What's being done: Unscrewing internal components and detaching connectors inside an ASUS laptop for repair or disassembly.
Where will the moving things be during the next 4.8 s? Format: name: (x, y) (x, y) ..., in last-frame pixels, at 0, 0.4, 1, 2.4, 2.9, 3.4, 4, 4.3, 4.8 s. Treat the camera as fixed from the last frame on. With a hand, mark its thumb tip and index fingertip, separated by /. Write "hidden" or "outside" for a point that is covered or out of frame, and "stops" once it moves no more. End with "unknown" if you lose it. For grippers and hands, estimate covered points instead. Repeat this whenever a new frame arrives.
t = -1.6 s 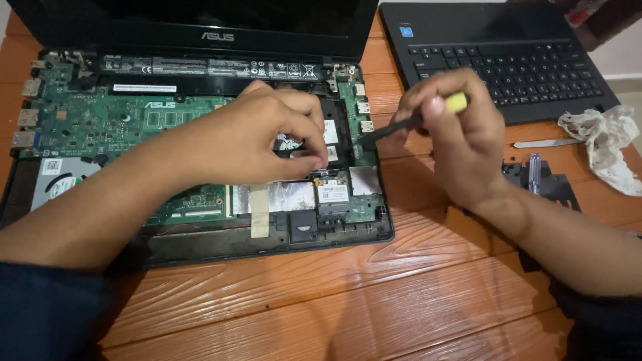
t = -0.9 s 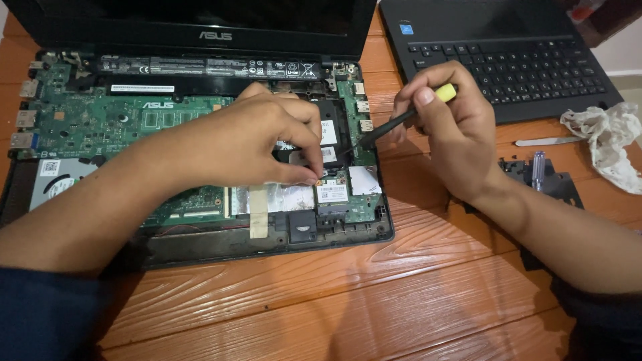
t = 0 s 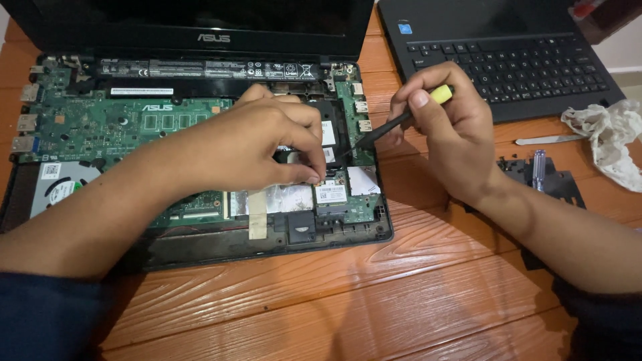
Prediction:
black screwdriver with yellow cap: (397, 120) (397, 121) (397, 120) (397, 122) (401, 121) (394, 129) (376, 161) (371, 155) hidden
left hand: (317, 187)/(319, 185) (318, 185)/(317, 188) (318, 189)/(315, 187) (324, 178)/(307, 189) (294, 156)/(290, 188) (318, 177)/(302, 190) (287, 159)/(292, 187) (307, 167)/(301, 181) (299, 180)/(299, 182)
right hand: (414, 93)/(405, 97) (413, 94)/(405, 97) (414, 93)/(404, 96) (414, 93)/(405, 97) (414, 94)/(406, 97) (408, 105)/(399, 105) (392, 144)/(385, 139) (389, 138)/(380, 133) (379, 139)/(357, 133)

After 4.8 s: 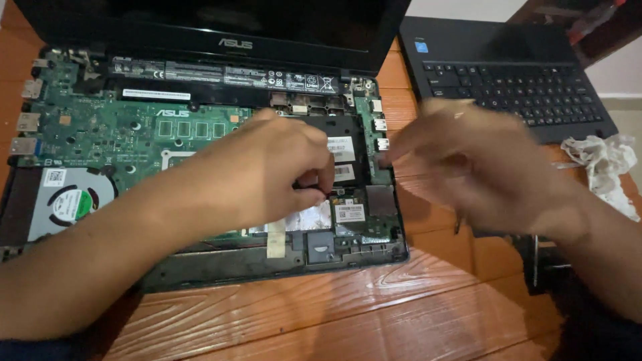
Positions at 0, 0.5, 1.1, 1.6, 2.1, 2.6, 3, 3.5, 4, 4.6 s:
black screwdriver with yellow cap: hidden hidden (361, 176) (362, 172) (361, 173) (350, 182) (336, 197) (406, 129) (353, 192) (357, 184)
left hand: (318, 198)/(318, 201) (315, 193)/(309, 191) (326, 200)/(315, 184) (329, 198)/(317, 186) (323, 198)/(318, 188) (313, 203)/(310, 189) (298, 196)/(293, 184) (301, 205)/(307, 192) (326, 207)/(311, 188) (328, 198)/(322, 193)
right hand: (410, 167)/(390, 160) (341, 194)/(330, 192) (336, 203)/(334, 193) (338, 199)/(335, 193) (338, 198)/(337, 195) (339, 192)/(349, 197) (350, 176)/(332, 195) (353, 186)/(333, 200) (354, 183)/(338, 193) (341, 203)/(347, 193)

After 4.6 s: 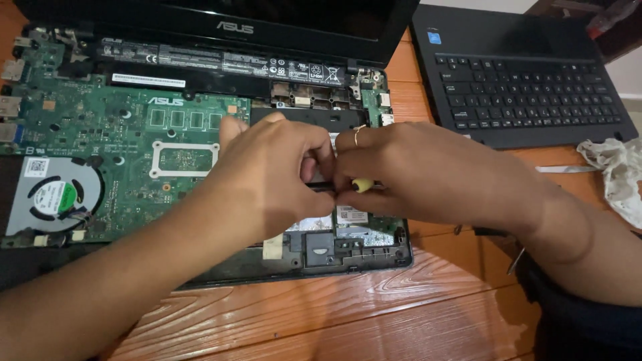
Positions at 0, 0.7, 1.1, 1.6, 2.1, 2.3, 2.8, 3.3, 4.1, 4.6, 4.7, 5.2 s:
black screwdriver with yellow cap: (362, 185) (368, 178) (365, 174) (365, 165) (356, 165) (345, 167) (329, 203) (364, 182) (343, 187) (613, 70) (630, 64) (632, 70)
left hand: (331, 198)/(325, 193) (333, 194)/(326, 189) (335, 194)/(326, 191) (329, 196)/(324, 191) (334, 200)/(327, 189) (307, 198)/(311, 182) (294, 183)/(305, 185) (306, 182)/(318, 173) (302, 180)/(313, 173) (329, 210)/(324, 207) (335, 199)/(317, 209) (301, 193)/(300, 216)
right hand: (345, 204)/(351, 194) (345, 205)/(341, 198) (344, 202)/(343, 200) (348, 193)/(352, 198) (352, 193)/(366, 195) (349, 190)/(373, 189) (363, 172)/(342, 196) (335, 198)/(332, 195) (342, 191)/(354, 201) (513, 83)/(516, 70) (528, 66)/(530, 60) (536, 62)/(531, 65)

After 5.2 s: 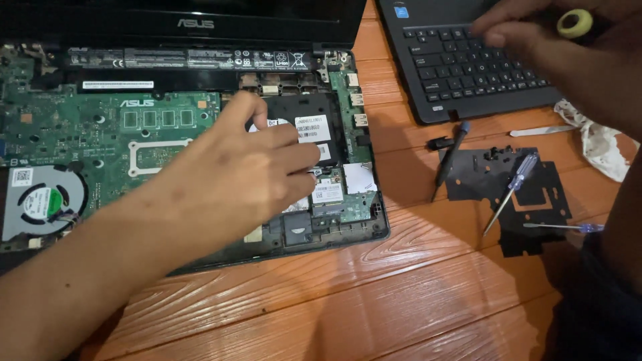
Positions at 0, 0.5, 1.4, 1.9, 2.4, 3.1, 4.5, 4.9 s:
black screwdriver with yellow cap: (576, 24) (531, 43) (532, 41) (542, 39) (560, 32) hidden (441, 127) (484, 107)
left hand: (273, 178)/(274, 200) (298, 189)/(300, 187) (315, 182)/(315, 180) (312, 181)/(310, 183) (314, 178)/(311, 182) (296, 183)/(295, 181) (299, 175)/(280, 191) (278, 199)/(287, 192)
right hand: (487, 26)/(483, 30) (456, 49)/(455, 43) (454, 42)/(452, 45) (459, 43)/(457, 42) (472, 34)/(471, 34) (617, 58)/(567, 46) (421, 121)/(421, 126) (463, 94)/(459, 90)

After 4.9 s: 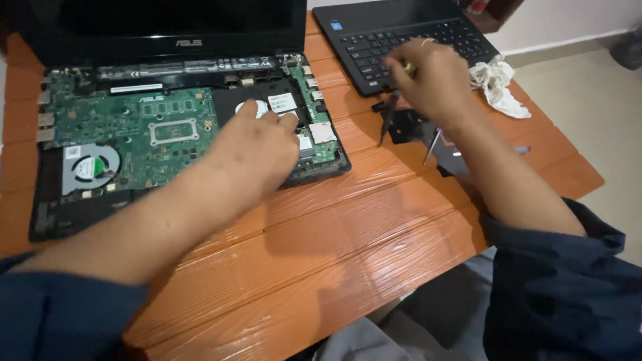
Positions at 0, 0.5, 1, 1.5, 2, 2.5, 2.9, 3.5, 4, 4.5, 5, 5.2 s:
black screwdriver with yellow cap: (408, 67) (416, 67) (430, 53) hidden hidden hidden (469, 66) (449, 101) (445, 97) (449, 94) (439, 100) (440, 101)
left hand: (272, 156)/(278, 154) (291, 165)/(282, 149) (285, 161)/(279, 159) (342, 176)/(350, 137) (345, 175)/(349, 140) (340, 176)/(341, 152) (340, 191)/(342, 165) (334, 184)/(325, 157) (334, 196)/(324, 168) (313, 230)/(330, 174) (323, 243)/(340, 199) (322, 236)/(338, 197)
right hand: (392, 61)/(389, 60) (405, 60)/(398, 58) (418, 46)/(413, 36) (493, 12)/(482, 17) outside (509, 24)/(502, 29) (455, 61)/(446, 64) (433, 116)/(420, 107) (426, 105)/(419, 106) (430, 98)/(423, 101) (421, 108)/(413, 105) (422, 107)/(413, 106)

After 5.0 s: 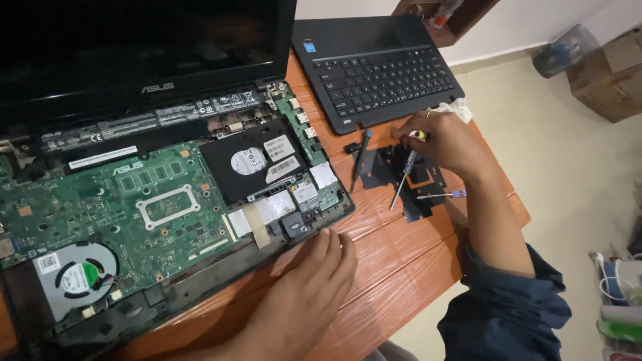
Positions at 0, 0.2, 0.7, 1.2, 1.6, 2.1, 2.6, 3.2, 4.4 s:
black screwdriver with yellow cap: (419, 134) (420, 135) (421, 135) (391, 145) (308, 182) (330, 142) hidden hidden (284, 224)
left hand: (344, 298)/(350, 250) (343, 293)/(348, 248) (345, 297)/(351, 250) (346, 332)/(355, 285) (332, 273)/(328, 289) (255, 198)/(236, 152) (244, 199)/(250, 172) (237, 190)/(255, 178) (239, 196)/(250, 182)
right hand: (404, 141)/(395, 137) (405, 140)/(396, 138) (407, 141)/(393, 137) (361, 145)/(349, 134) (275, 182)/(255, 164) (301, 136)/(294, 124) (307, 144)/(278, 142) (313, 150)/(278, 146) (252, 202)/(245, 199)

